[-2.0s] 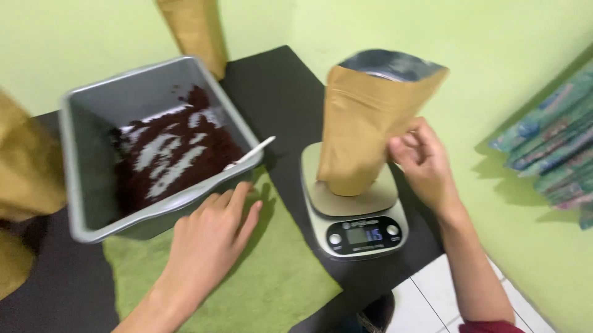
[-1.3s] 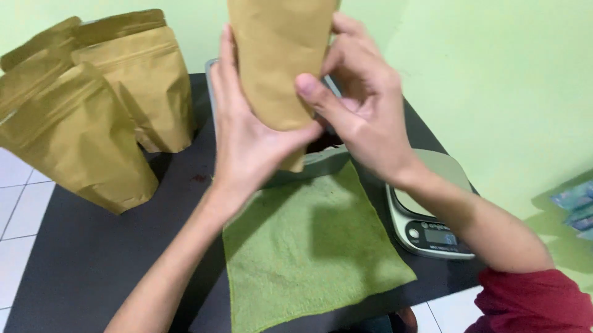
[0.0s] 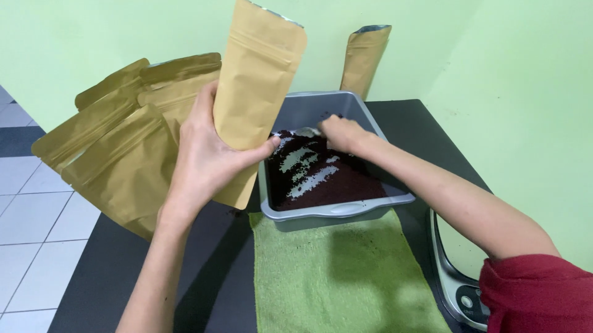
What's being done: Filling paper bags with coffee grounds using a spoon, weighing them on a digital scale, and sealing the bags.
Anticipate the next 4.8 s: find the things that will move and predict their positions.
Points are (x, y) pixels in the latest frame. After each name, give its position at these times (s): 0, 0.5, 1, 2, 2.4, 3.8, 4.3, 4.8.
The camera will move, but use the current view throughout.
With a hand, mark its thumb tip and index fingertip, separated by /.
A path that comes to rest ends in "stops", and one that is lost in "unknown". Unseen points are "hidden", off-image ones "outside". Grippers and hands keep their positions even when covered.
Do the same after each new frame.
brown paper pouch: (252, 102) (264, 110) (267, 127) (274, 151) (270, 143) (274, 153) (271, 145) (295, 116)
white plastic spoon: (313, 132) (320, 154) (315, 187) (371, 108) (336, 87) (367, 102) (341, 106) (360, 188)
left hand: (279, 141)/(232, 85) (274, 151)/(244, 94) (275, 165)/(249, 104) (269, 184)/(265, 132) (273, 177)/(259, 131) (272, 183)/(261, 129) (274, 180)/(260, 133) (316, 161)/(265, 89)
right hand: (336, 136)/(327, 139) (347, 150)/(339, 154) (318, 181)/(319, 190) (392, 102)/(390, 118) (354, 89)/(344, 82) (389, 93)/(390, 112) (348, 105)/(351, 100) (374, 185)/(370, 178)

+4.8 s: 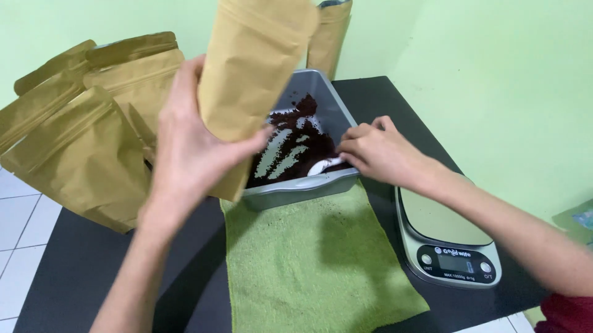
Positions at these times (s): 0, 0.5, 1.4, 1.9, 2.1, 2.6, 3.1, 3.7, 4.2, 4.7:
brown paper pouch: (246, 88) (357, 160) (383, 214) (502, 156) (495, 150) (495, 150) (495, 150) (495, 150) (484, 175) (350, 215)
white plastic spoon: (328, 164) hidden hidden (348, 165) stops
left hand: (272, 133)/(215, 63) (393, 223)/(303, 146) (328, 238)/(332, 225) (441, 174)/(441, 172) (429, 187)/(419, 178) (380, 312)/(365, 309) (381, 303)/(367, 312) (443, 198)/(433, 155) (437, 181)/(419, 151) (305, 239)/(323, 224)
right hand: (341, 159)/(338, 153) (383, 223)/(382, 210) (402, 254)/(395, 254) (502, 186)/(501, 187) (517, 188)/(515, 180) (512, 229)/(501, 247) (514, 232)/(503, 248) (522, 206)/(517, 186) (489, 221)/(499, 236) (385, 232)/(381, 228)

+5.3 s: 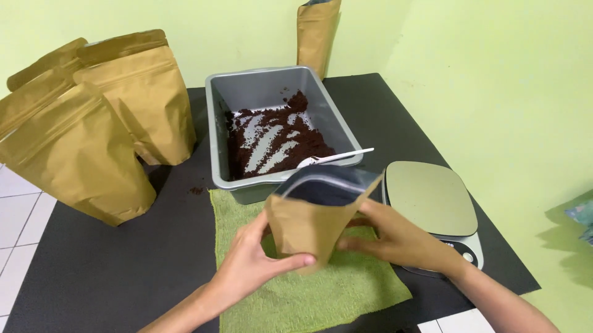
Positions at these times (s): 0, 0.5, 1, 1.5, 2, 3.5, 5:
brown paper pouch: (315, 217) (318, 229) (324, 242) (320, 240) (320, 234) (322, 231) (325, 246)
left hand: (312, 263)/(293, 204) (310, 246)/(310, 222) (318, 266)/(316, 231) (302, 248)/(306, 228) (323, 224)/(325, 212) (292, 213)/(309, 209) (325, 244)/(330, 232)
right hand: (336, 246)/(318, 210) (327, 245)/(318, 220) (322, 260)/(311, 229) (333, 242)/(327, 222) (340, 219)/(341, 215) (369, 215)/(365, 217) (344, 248)/(345, 238)

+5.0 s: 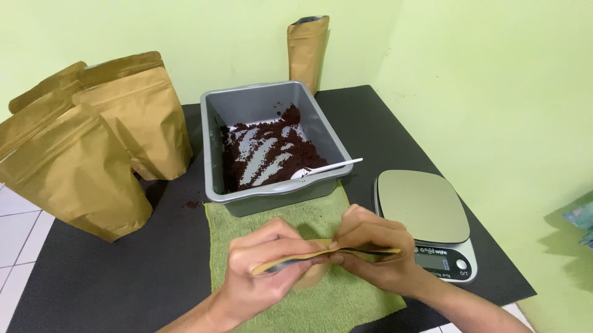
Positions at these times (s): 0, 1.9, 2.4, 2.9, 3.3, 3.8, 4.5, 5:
brown paper pouch: (317, 259) (41, 240) stops
brown paper pouch: (307, 52) (299, 48) (312, 60) (368, 64) (272, 142) (179, 90) (184, 124) (183, 125)
white plastic spoon: (324, 168) (324, 168) (324, 168) (324, 168) (318, 169) (310, 170) (290, 108) (292, 106)
right hand: (332, 260)/(333, 250) (315, 37)/(310, 21) (327, 35)/(332, 38) (488, 29)/(458, 23) (345, 144)/(343, 144) (315, 169)/(324, 162) (304, 114)/(306, 114) (303, 109)/(301, 107)

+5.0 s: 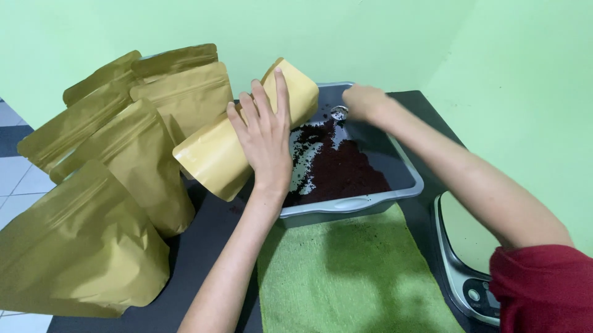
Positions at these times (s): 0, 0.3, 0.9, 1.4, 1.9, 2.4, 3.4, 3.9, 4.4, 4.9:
white plastic spoon: (340, 111) (307, 145) (316, 172) (354, 154) (317, 179) (307, 186) (323, 144) (316, 124) (315, 130) (333, 146)
right hand: (352, 115)/(349, 113) (314, 143)/(309, 146) (325, 163)/(318, 170) (378, 150)/(375, 145) (346, 173)/(340, 174) (322, 182)/(322, 184) (350, 149)/(347, 144) (336, 126)/(336, 127) (327, 133)/(332, 131) (353, 157)/(354, 152)

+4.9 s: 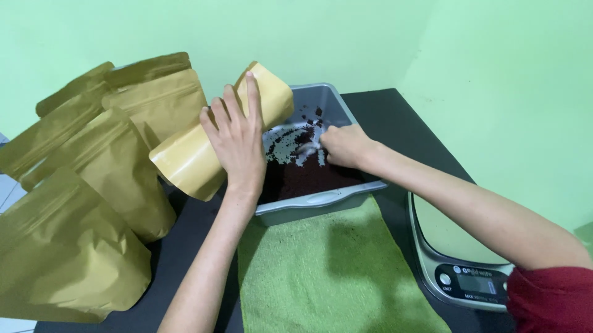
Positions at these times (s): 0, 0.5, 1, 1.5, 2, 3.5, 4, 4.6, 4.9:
brown paper pouch: (221, 133) (220, 133) (222, 141) (229, 154) (238, 150) (223, 139) (226, 140) (221, 148) (220, 158)
white plastic spoon: (313, 144) (335, 162) (290, 179) (320, 159) (357, 133) (287, 169) (293, 172) (303, 176) (331, 152)
left hand: (229, 131)/(246, 76) (229, 131)/(246, 77) (258, 148)/(220, 77) (268, 178)/(257, 101) (265, 177)/(275, 107) (262, 153)/(220, 68) (265, 156)/(224, 70) (259, 165)/(233, 85) (259, 179)/(249, 99)
right hand: (332, 153)/(332, 149) (345, 156)/(348, 152) (291, 173)/(294, 181) (329, 153)/(325, 163) (371, 126)/(371, 140) (301, 164)/(290, 168) (310, 166)/(297, 173) (322, 167)/(310, 178) (352, 144)/(339, 154)

